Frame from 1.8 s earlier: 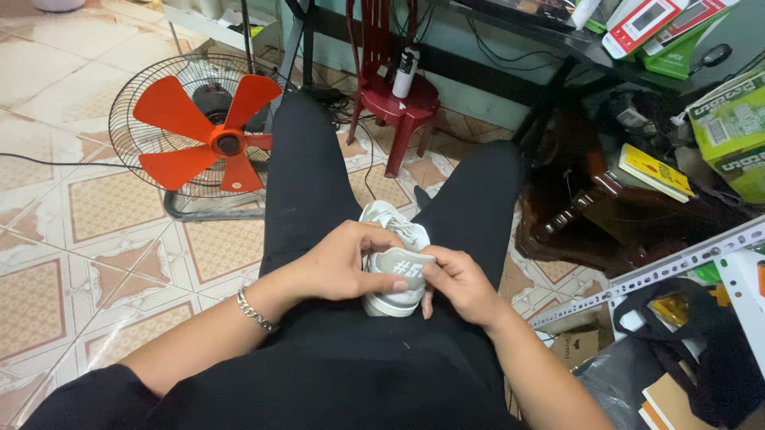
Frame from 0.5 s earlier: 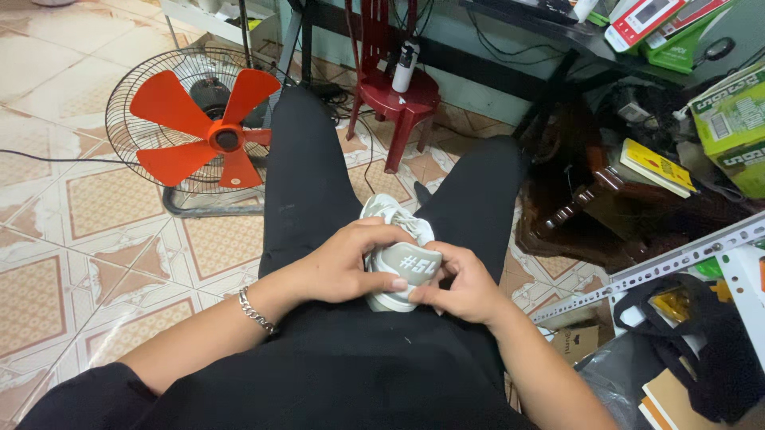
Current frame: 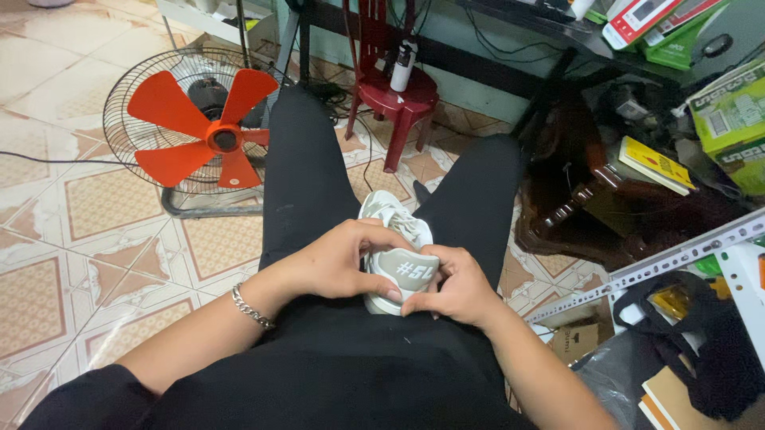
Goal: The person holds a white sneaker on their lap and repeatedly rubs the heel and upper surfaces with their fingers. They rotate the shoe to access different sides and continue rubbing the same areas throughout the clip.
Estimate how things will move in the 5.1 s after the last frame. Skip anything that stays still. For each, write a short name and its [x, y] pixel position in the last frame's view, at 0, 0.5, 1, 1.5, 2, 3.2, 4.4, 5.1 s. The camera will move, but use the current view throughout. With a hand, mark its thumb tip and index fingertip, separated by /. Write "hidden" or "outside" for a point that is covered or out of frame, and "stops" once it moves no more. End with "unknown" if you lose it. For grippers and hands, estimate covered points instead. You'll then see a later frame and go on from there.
white and grey sneaker: [397, 253] [398, 257] [397, 257] [395, 257] [439, 247] [417, 222] [410, 223] [398, 225]
left hand: [401, 300]/[414, 260] [396, 276]/[418, 253] [404, 248]/[422, 250] [405, 284]/[422, 246] [378, 203]/[373, 208] [374, 217]/[367, 183] [374, 235]/[365, 179] [356, 212]/[359, 178]
right hand: [401, 308]/[415, 285] [423, 273]/[414, 278] [435, 257]/[413, 280] [431, 260]/[408, 269] [470, 261]/[468, 251] [498, 269]/[477, 235] [485, 270]/[472, 244] [465, 281]/[469, 244]

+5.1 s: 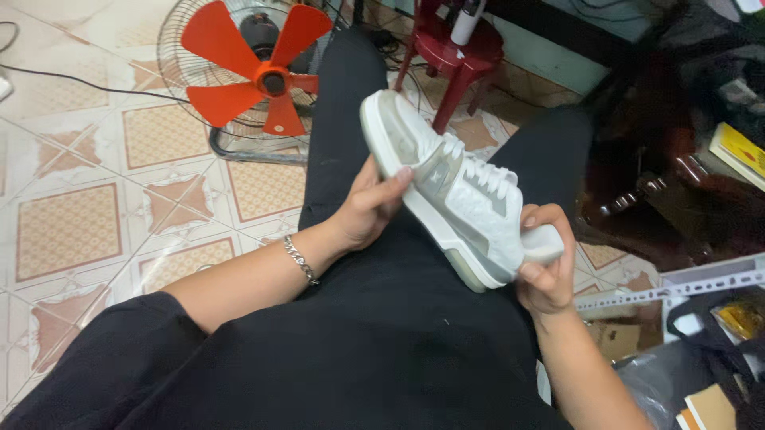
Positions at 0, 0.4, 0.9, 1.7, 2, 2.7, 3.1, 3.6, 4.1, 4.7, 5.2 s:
white and grey sneaker: [454, 197] [439, 198] [433, 203] [458, 225] [465, 225] [486, 189] [415, 154] [422, 163] [412, 185] [417, 177] [413, 165]
left hand: [412, 177]/[417, 139] [410, 199]/[402, 146] [449, 262]/[409, 158] [463, 285]/[451, 234] [459, 299]/[451, 234] [428, 236]/[460, 168] [434, 241]/[446, 167] [453, 256]/[458, 185] [434, 275]/[439, 201] [457, 265]/[436, 188] [455, 245]/[431, 171]
right hand: [523, 268]/[532, 228] [496, 265]/[530, 227] [487, 239]/[517, 234] [494, 238]/[485, 234] [501, 241]/[503, 239] [526, 229]/[549, 209] [494, 273]/[521, 190] [482, 252]/[501, 196] [469, 265]/[479, 212] [478, 251]/[490, 199] [465, 259]/[476, 240]

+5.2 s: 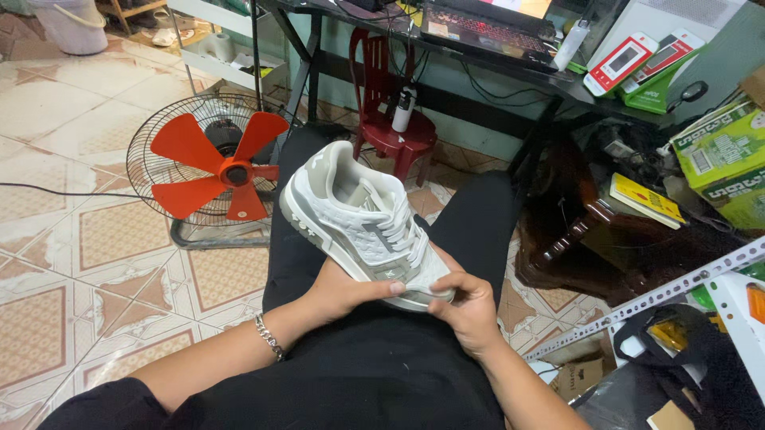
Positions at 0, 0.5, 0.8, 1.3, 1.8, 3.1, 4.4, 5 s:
white and grey sneaker: [363, 227] [363, 220] [363, 220] [363, 220] [363, 221] [375, 229] [377, 234] [381, 235]
left hand: [406, 292]/[381, 231] [401, 278]/[391, 228] [402, 279]/[394, 231] [401, 276]/[391, 226] [400, 278]/[390, 228] [420, 297]/[397, 240] stops
right hand: [420, 306]/[429, 288] [426, 299]/[423, 289] [427, 298]/[425, 271] [427, 296]/[422, 271] [427, 294]/[429, 247] [429, 292]/[429, 250] [427, 292]/[427, 250] [445, 269]/[428, 251]

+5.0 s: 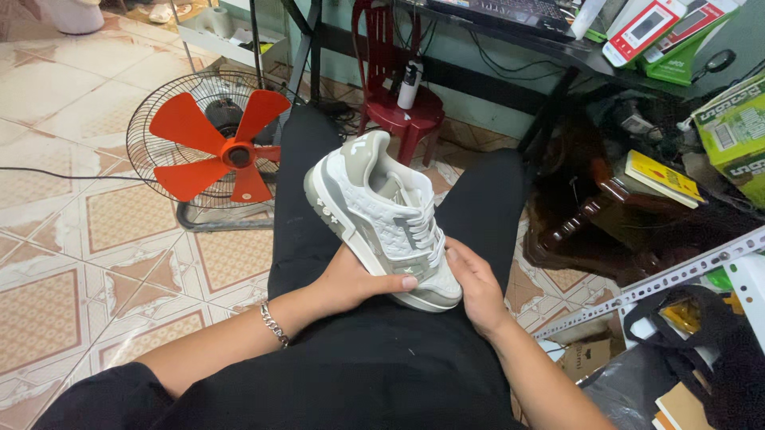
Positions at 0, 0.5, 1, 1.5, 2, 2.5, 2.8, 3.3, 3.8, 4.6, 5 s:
white and grey sneaker: [382, 220] [374, 211] [381, 213] [375, 211] [370, 209] [369, 207] [366, 204] [366, 206] [379, 218] [373, 216] [366, 210]
left hand: [422, 288]/[400, 225] [423, 274]/[388, 212] [425, 286]/[395, 218] [429, 279]/[393, 213] [408, 244]/[380, 208] [412, 261]/[383, 208] [397, 243]/[379, 206] [392, 243]/[381, 205] [394, 245]/[395, 218] [395, 258]/[395, 221] [405, 271]/[391, 220]
right hand: [449, 253]/[431, 236] [424, 283]/[433, 230] [413, 294]/[436, 234] [414, 286]/[437, 233] [431, 272]/[443, 222] [426, 277]/[444, 218] [446, 267]/[445, 224] [456, 257]/[452, 219] [440, 317]/[438, 226] [437, 323]/[446, 224] [421, 311]/[435, 231]

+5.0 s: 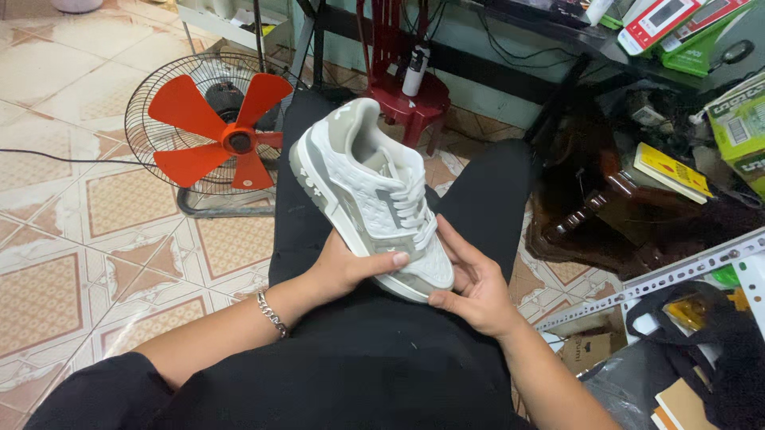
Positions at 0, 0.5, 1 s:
left hand: [409, 263]/[395, 210] [395, 241]/[390, 201] [412, 266]/[389, 209]
right hand: [424, 304]/[441, 222] [438, 299]/[446, 224] [431, 306]/[454, 212]

